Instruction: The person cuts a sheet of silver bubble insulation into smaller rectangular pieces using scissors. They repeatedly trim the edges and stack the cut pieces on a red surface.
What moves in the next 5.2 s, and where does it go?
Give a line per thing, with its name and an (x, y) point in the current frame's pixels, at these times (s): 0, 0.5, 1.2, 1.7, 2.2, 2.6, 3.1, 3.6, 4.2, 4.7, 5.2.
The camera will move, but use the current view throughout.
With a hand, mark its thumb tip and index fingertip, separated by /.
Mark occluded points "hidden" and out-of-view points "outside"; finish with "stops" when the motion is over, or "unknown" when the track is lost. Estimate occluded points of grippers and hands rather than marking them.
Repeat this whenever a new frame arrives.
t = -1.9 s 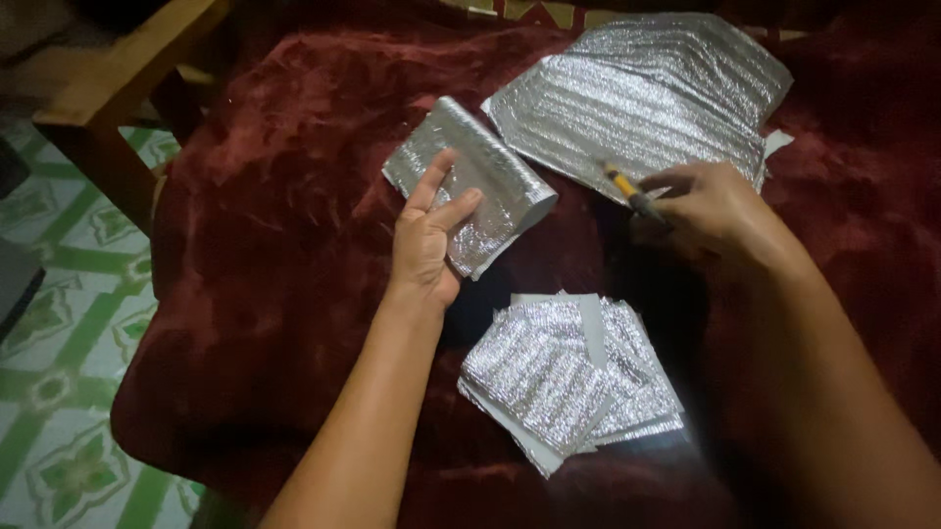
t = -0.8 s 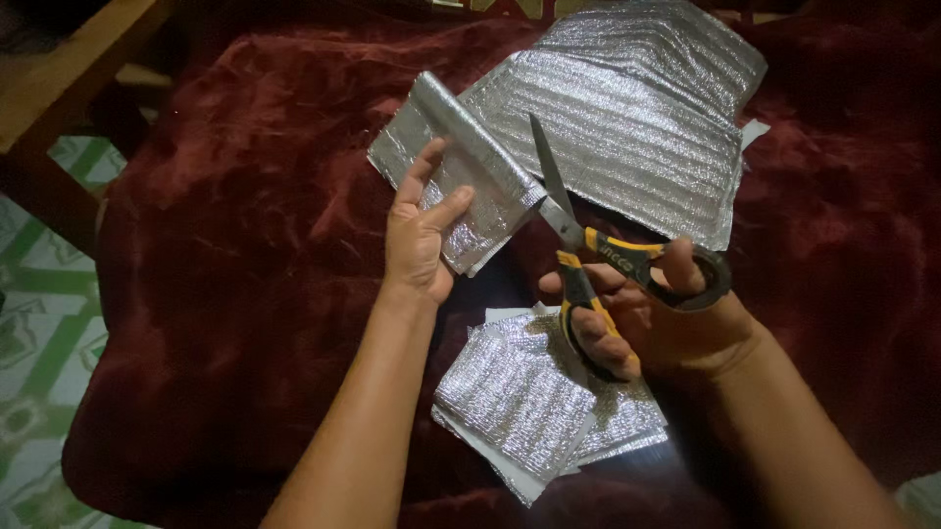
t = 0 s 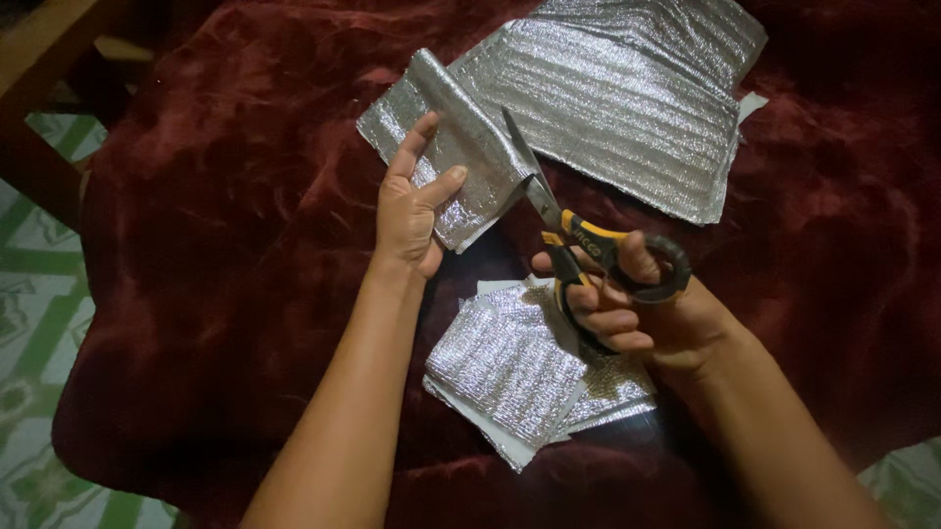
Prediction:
black and yellow scissors: (570, 232) (559, 223) (564, 223) (571, 198) (566, 179) (562, 172) (575, 132) (573, 142) (577, 142) stops
silver insulation piece: (445, 148) (457, 154) (462, 163) (474, 162) (477, 167) (482, 173) (488, 204) (455, 186) (482, 154) (488, 174) (493, 125)
left hand: (467, 175)/(439, 116) (472, 189)/(450, 126) (482, 201)/(462, 131) (490, 208)/(472, 133) (496, 219)/(480, 143) (498, 236)/(486, 157) (499, 256)/(496, 177) (454, 212)/(377, 123) (456, 182)/(401, 124) (455, 182)/(454, 204) (453, 153)/(462, 186)
right hand: (643, 230)/(543, 264) (637, 209)/(529, 257) (611, 205)/(526, 249) (621, 193)/(558, 238) (627, 178)/(553, 214) (627, 167)/(549, 198) (626, 140)/(572, 165) (593, 158)/(596, 139) (527, 159)/(527, 160) (536, 142)/(532, 175) (556, 115)/(538, 159)

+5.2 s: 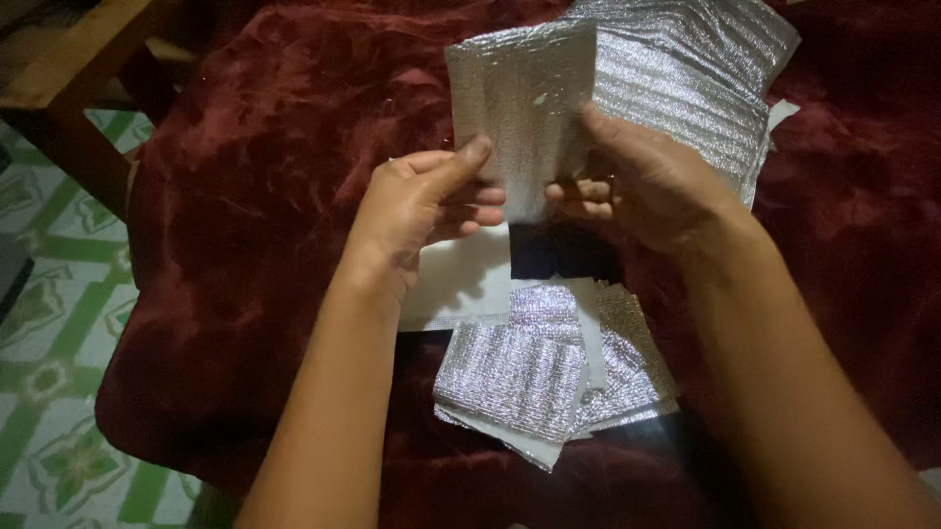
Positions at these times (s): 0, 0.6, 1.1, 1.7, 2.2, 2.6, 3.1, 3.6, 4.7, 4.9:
black and yellow scissors: (611, 135) (611, 135) (611, 135) (611, 135) (611, 135) (611, 135) (600, 150) (579, 173) (572, 225) (574, 209)
silver insulation piece: (522, 118) (516, 154) (516, 159) (519, 163) (523, 192) (520, 187) (462, 151) (427, 128) (470, 142) (488, 151)
left hand: (482, 143)/(488, 176) (500, 176)/(486, 164) (505, 175)/(492, 176) (510, 174)/(463, 143) (512, 206)/(480, 113) (535, 225)/(534, 161) (480, 175)/(458, 128) (446, 150)/(414, 103) (495, 174)/(467, 120) (511, 184)/(485, 129)
right hand: (584, 109)/(563, 153) (561, 179)/(581, 190) (564, 168)/(578, 180) (560, 179)/(577, 158) (545, 213)/(537, 177) (573, 155)/(567, 139) (629, 182)/(617, 155) (665, 197)/(563, 212) (633, 232)/(544, 257) (661, 214)/(549, 251)

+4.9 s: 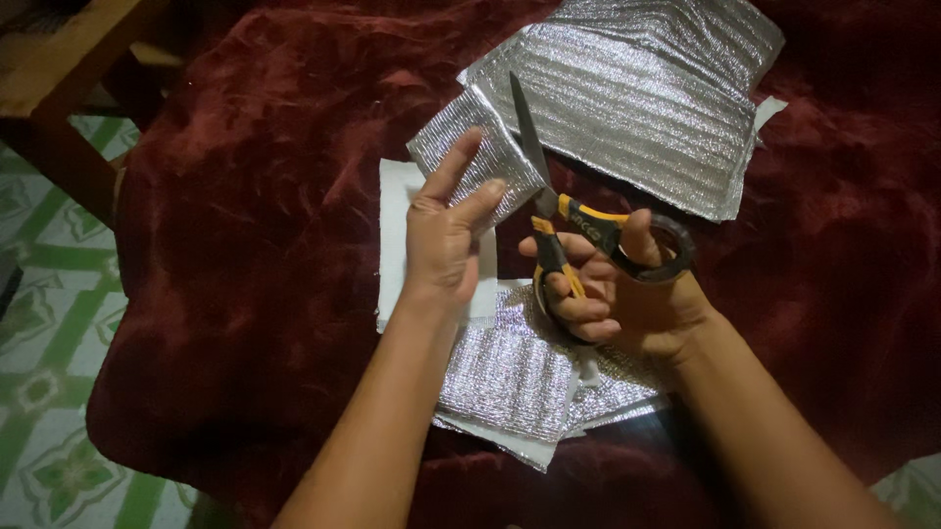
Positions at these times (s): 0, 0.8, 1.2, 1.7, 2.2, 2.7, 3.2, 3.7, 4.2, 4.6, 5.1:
black and yellow scissors: (562, 215) (570, 213) (572, 209) (569, 196) (612, 154) (609, 163) (609, 161) (594, 144) (585, 140) (580, 157) (580, 157)
silver insulation piece: (476, 157) (492, 165) (496, 177) (486, 178) (522, 226) (550, 308) stops
white-backed silver insulation piece: (404, 240) (404, 240) (404, 240) (404, 240) (404, 240) (404, 240) (443, 236) (434, 158) (451, 140) (499, 178) (515, 145)
left hand: (501, 189)/(474, 135) (523, 202)/(505, 145) (528, 215)/(514, 159) (520, 216)/(515, 159) (536, 263)/(547, 205) (516, 320)/(541, 222) (438, 249)/(386, 166) (402, 144)/(387, 117) (416, 128)/(407, 112) (462, 163)/(449, 145) (490, 178)/(477, 128)
right hand: (649, 217)/(541, 255) (639, 212)/(537, 243) (635, 197)/(538, 238) (638, 193)/(554, 238) (680, 156)/(601, 200) (642, 174)/(593, 199) (636, 165)/(594, 199) (614, 153)/(590, 171) (593, 183)/(602, 142) (554, 209)/(540, 120) (561, 149)/(575, 175)

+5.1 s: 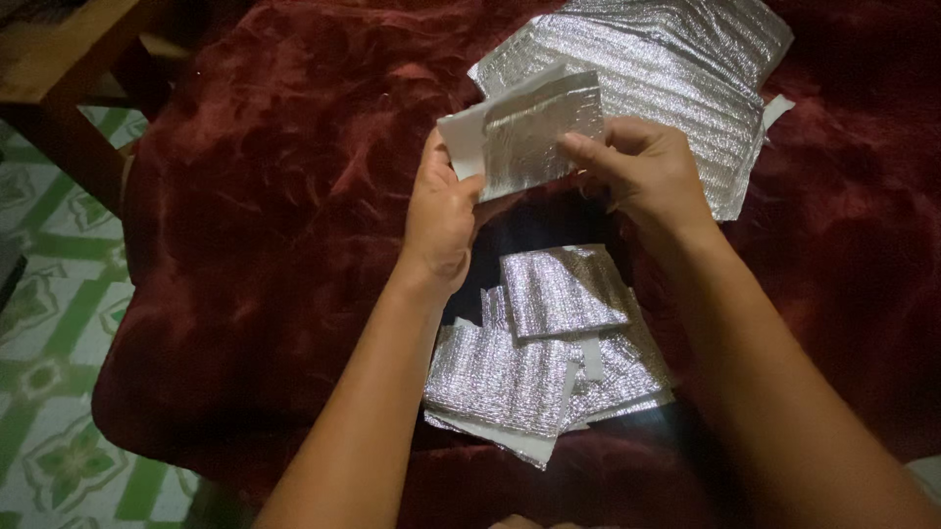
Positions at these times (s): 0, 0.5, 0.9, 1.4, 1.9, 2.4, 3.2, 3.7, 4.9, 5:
black and yellow scissors: (588, 150) (588, 150) (588, 150) (588, 150) (588, 150) (588, 150) (592, 144) (603, 107) (572, 196) (572, 191)
white-backed silver insulation piece: (525, 135) (529, 142) (520, 147) (521, 154) (521, 149) (503, 143) (454, 149) (422, 126) (469, 114) (475, 118)
left hand: (497, 171)/(485, 120) (525, 155)/(495, 118) (510, 168)/(495, 120) (510, 171)/(498, 127) (514, 178)/(468, 136) (526, 188)/(505, 136) (455, 152)/(455, 126) (451, 142)/(426, 110) (490, 147)/(460, 97) (498, 152)/(471, 99)
right hand: (569, 142)/(583, 170) (559, 151)/(570, 172) (561, 147)/(578, 170) (559, 138)/(580, 132) (550, 148)/(553, 144) (541, 190)/(535, 188) (610, 189)/(619, 129) (615, 139)/(584, 142) (685, 179)/(536, 243) (692, 174)/(534, 238)

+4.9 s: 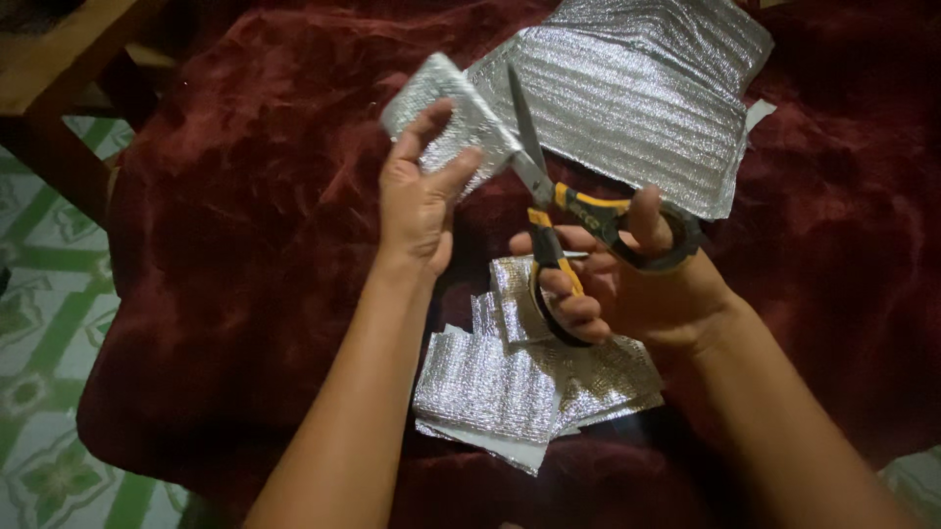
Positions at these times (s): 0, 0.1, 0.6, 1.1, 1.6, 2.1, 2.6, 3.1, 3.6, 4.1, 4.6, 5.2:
black and yellow scissors: (557, 204) (557, 199) (559, 208) (568, 203) (569, 208) (571, 188) (574, 189) (572, 189) (611, 139) (632, 151) (615, 152) (597, 151)
white-backed silver insulation piece: (453, 126) (459, 130) (469, 130) (494, 154) (490, 153) (504, 171) (511, 185) (509, 188) (491, 209) (489, 242) (509, 257) (518, 259)
left hand: (477, 155)/(448, 106) (486, 160)/(458, 108) (494, 167)/(468, 112) (521, 189)/(498, 130) (503, 179)/(494, 131) (516, 183)/(507, 134) (524, 199)/(518, 148) (522, 202)/(519, 151) (500, 220)/(473, 146) (494, 236)/(476, 171) (501, 264)/(494, 199) (524, 317)/(491, 201)
right hand: (667, 186)/(524, 250) (674, 182)/(523, 245) (636, 206)/(526, 246) (644, 200)/(543, 242) (621, 210)/(544, 243) (636, 188)/(579, 236) (639, 186)/(567, 236) (635, 193)/(564, 232) (617, 164)/(607, 180) (644, 195)/(666, 147) (635, 186)/(643, 146) (566, 240)/(560, 225)

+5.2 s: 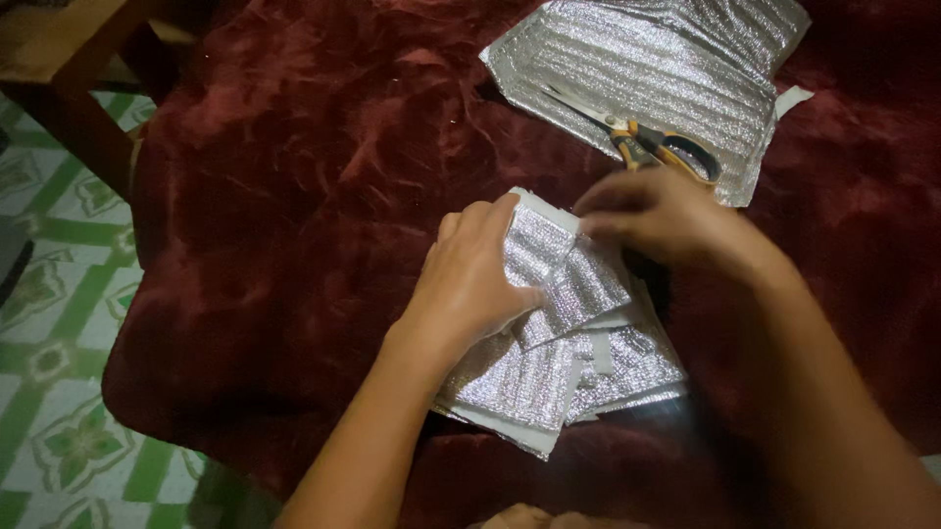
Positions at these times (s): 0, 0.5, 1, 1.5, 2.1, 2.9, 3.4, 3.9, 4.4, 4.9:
white-backed silver insulation piece: (535, 247) (523, 251) (546, 207) (549, 174) (541, 184) (539, 190) (530, 198) (526, 216) (543, 189) (541, 148)
left hand: (540, 306)/(510, 187) (510, 238)/(500, 172) (546, 210)/(531, 136) (528, 175)/(507, 142) (512, 170)/(522, 188) (520, 182)/(515, 188) (503, 185)/(502, 195) (499, 198)/(501, 208) (532, 162)/(535, 163) (555, 178)/(477, 125)
right hand: (585, 229)/(579, 214) (557, 244)/(568, 213) (585, 172)/(567, 178) (579, 162)/(556, 180) (586, 157)/(576, 153) (575, 166)/(569, 168) (565, 175)/(565, 175) (547, 190)/(540, 188) (554, 158)/(551, 165) (582, 144)/(577, 150)

